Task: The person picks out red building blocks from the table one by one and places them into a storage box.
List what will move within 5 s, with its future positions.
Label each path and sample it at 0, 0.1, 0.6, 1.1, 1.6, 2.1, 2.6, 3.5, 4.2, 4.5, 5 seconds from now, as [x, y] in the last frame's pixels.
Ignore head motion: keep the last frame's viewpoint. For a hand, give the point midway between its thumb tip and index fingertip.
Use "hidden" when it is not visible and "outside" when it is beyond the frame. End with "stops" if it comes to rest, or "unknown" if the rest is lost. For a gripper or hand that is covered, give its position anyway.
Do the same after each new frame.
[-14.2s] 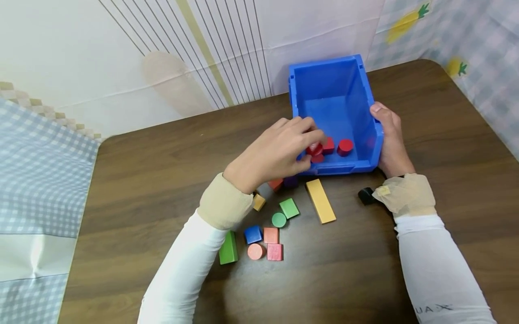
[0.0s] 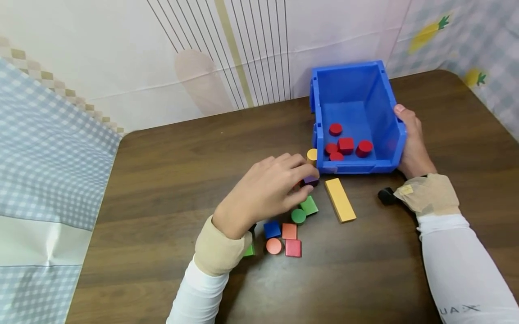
left hand: [315, 184] [316, 187] [314, 198] [311, 214] [304, 228] [296, 248] [298, 249] [298, 247] [301, 243] [302, 242] [305, 240]

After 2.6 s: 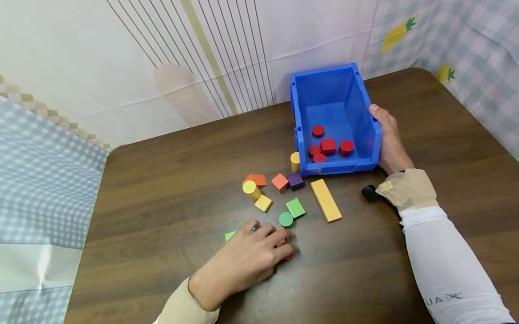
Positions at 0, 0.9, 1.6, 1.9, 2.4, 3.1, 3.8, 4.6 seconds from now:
flat red square block: [286, 254] hidden hidden hidden hidden [298, 242] [295, 226] [288, 207]
left hand: [286, 251] [285, 249] [288, 245] [289, 244] [291, 242] [292, 238] [296, 222] [290, 207]

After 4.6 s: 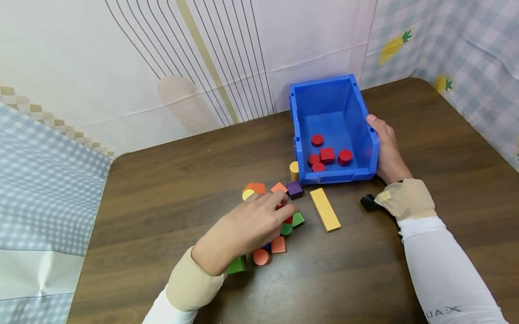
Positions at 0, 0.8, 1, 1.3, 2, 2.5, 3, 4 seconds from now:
flat red square block: [286, 215] [290, 204] [291, 202] [292, 197] hidden hidden [297, 181] [299, 185]
left hand: [289, 215] [291, 206] [292, 205] [298, 206] [300, 200] [303, 192] [304, 186] [306, 183]

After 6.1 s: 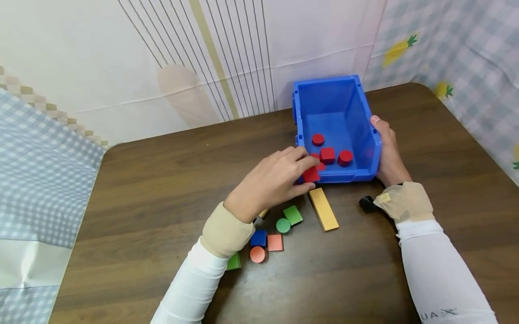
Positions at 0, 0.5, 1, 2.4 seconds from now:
flat red square block: [311, 175] [313, 167] [318, 161] [325, 144]
left hand: [318, 176] [318, 170] [325, 161] [333, 146]

